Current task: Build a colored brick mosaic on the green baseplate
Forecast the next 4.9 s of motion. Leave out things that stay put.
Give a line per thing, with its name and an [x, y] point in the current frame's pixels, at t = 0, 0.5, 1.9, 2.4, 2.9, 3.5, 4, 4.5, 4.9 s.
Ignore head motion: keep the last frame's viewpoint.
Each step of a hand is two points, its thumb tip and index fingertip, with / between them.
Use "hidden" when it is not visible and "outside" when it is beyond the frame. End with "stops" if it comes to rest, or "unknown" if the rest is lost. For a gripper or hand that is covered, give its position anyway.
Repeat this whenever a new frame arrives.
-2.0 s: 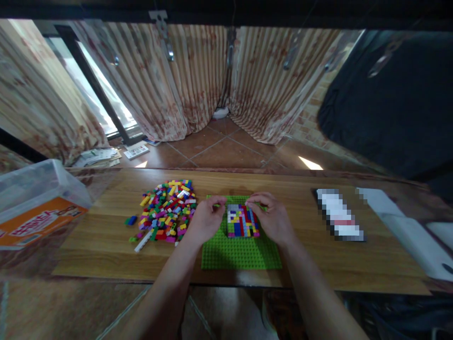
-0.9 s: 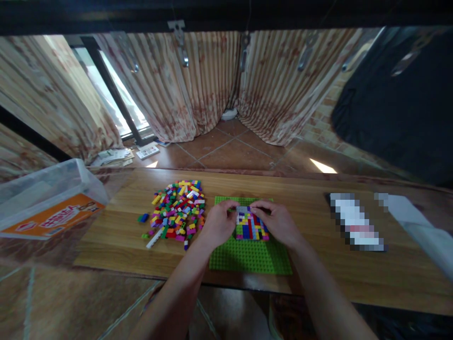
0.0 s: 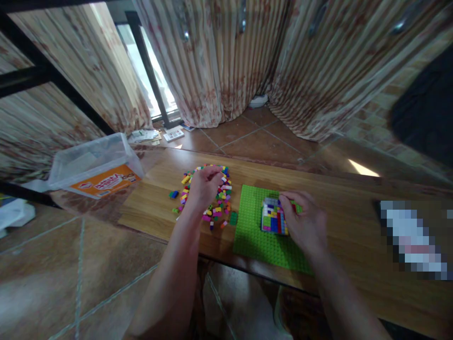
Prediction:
dark green flat brick: [234, 218] [232, 221] [291, 203] [287, 203] [300, 205] [295, 202] [291, 200] [286, 201] [287, 200]
left hand: [223, 174]/[226, 172] [229, 180]/[233, 180] [242, 186]/[247, 188] [241, 187]/[247, 189] [250, 189]/[251, 190] [271, 198]/[269, 190] [277, 203]/[279, 195] [275, 205]/[282, 199] [275, 206]/[284, 201]
right hand: [282, 198]/[277, 198] [233, 225]/[227, 216] [291, 206]/[289, 203] [292, 205]/[285, 201] [307, 206]/[296, 198] [304, 216]/[290, 214] [298, 196]/[284, 198] [290, 196]/[280, 201] [290, 196]/[279, 204]

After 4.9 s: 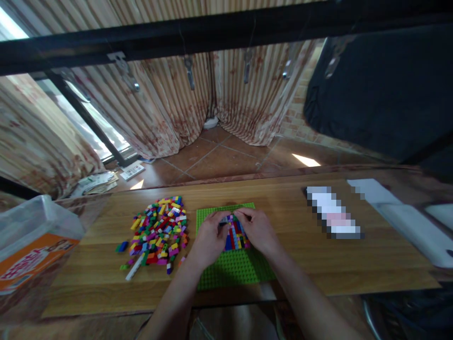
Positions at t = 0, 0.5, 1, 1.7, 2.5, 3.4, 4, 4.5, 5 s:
small white brick: hidden hidden hidden hidden hidden hidden [174, 210] [215, 216] [224, 218]
left hand: [228, 224]/[235, 216] [233, 217]/[238, 213] [233, 215]/[237, 215] [235, 215]/[233, 212] [241, 212]/[239, 211] [205, 211]/[211, 204] [180, 221]/[185, 219] [211, 219]/[214, 220] [225, 221]/[228, 222]
right hand: [236, 211]/[232, 220] [243, 206]/[236, 215] [239, 209]/[236, 220] [240, 207]/[234, 216] [247, 215]/[241, 206] [244, 218]/[240, 208] [243, 218]/[240, 210] [235, 217]/[229, 208] [230, 221]/[222, 218]

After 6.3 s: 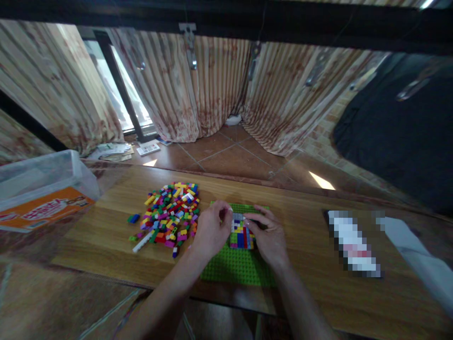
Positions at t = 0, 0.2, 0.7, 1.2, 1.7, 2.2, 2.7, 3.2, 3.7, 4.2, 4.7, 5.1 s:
small white brick: [239, 217] [240, 218] [246, 216] [244, 214] [239, 214] [242, 217] [256, 213] [246, 217] stops
left hand: [229, 212]/[233, 214] [230, 214]/[233, 216] [230, 216]/[235, 219] [230, 215]/[234, 215] [236, 216]/[241, 208] [240, 220]/[245, 216] [231, 212]/[235, 211] stops
right hand: [246, 219]/[244, 217] [245, 220]/[245, 216] [244, 219]/[245, 213] [244, 219]/[243, 211] [244, 218]/[236, 213] [245, 219]/[239, 219] [258, 214]/[252, 211] [248, 218]/[245, 214] [252, 216]/[247, 216] [250, 217]/[246, 216] [248, 218]/[246, 217] [246, 217]/[246, 211]

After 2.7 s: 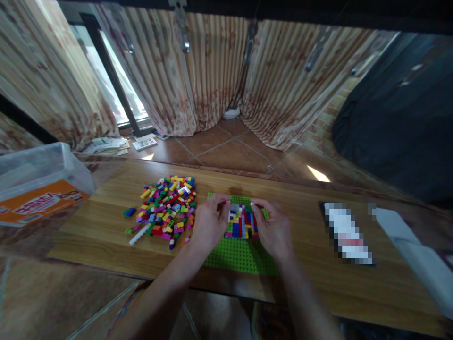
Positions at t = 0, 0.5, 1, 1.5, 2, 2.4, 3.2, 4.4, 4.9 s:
small white brick: [252, 205] [243, 209] stops
left hand: [227, 204]/[231, 203] [226, 203]/[230, 202] [226, 204]/[230, 202] [226, 205]/[230, 204] [226, 206]/[230, 204] [226, 206]/[230, 205] [225, 211]/[229, 213] stops
right hand: [254, 205]/[249, 203] [245, 210]/[241, 207] [248, 208]/[243, 208] [246, 209]/[242, 208] [245, 210]/[242, 209] [243, 209]/[243, 203] [242, 209]/[241, 204] [233, 207]/[238, 205] [231, 207]/[238, 206]

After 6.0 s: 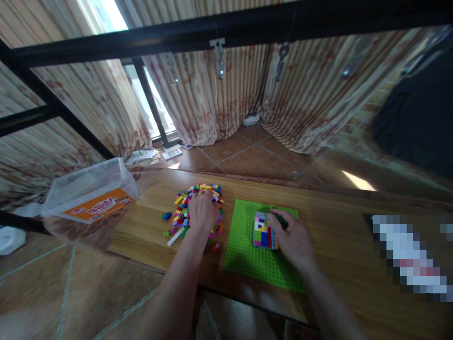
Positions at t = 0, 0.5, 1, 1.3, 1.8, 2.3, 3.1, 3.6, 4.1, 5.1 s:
white, blue, yellow and red brick cluster: hidden hidden [211, 193] [242, 199] [262, 213] [262, 208] [239, 198] [245, 205] [247, 205] [249, 208]
left hand: [213, 201]/[214, 198] [215, 202]/[214, 201] [216, 195]/[217, 197] [239, 197]/[241, 198] [264, 206]/[265, 205] [271, 216]/[266, 215] [250, 203]/[243, 203] [254, 210]/[250, 211] [256, 211]/[252, 212] [258, 212]/[256, 216]
right hand: [270, 215]/[269, 213] [270, 215]/[268, 213] [276, 214]/[275, 211] [280, 212]/[277, 207] [268, 218]/[264, 213] [269, 215]/[266, 216] [274, 216]/[269, 216] [261, 218]/[261, 221] [261, 219]/[262, 224] [260, 214]/[267, 222]

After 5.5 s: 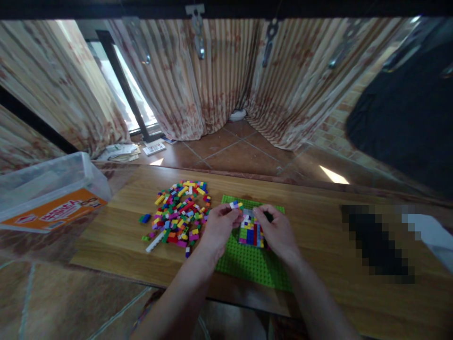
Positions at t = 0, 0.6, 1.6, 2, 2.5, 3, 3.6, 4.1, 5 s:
white, blue, yellow and red brick cluster: [236, 205] [242, 205] [234, 201] [237, 204] [237, 204] [238, 205] [239, 205] [246, 204] [249, 208]
left hand: [245, 210]/[242, 212] [249, 210]/[248, 212] [240, 206]/[240, 207] [241, 208]/[242, 211] [241, 210]/[242, 211] [242, 210]/[243, 212] [243, 210]/[244, 213] [245, 209]/[249, 204] [252, 214]/[253, 203]
right hand: [254, 209]/[254, 217] [255, 211]/[251, 209] [258, 217]/[256, 219] [253, 218]/[254, 220] [254, 217]/[253, 222] [254, 213]/[257, 218] stops

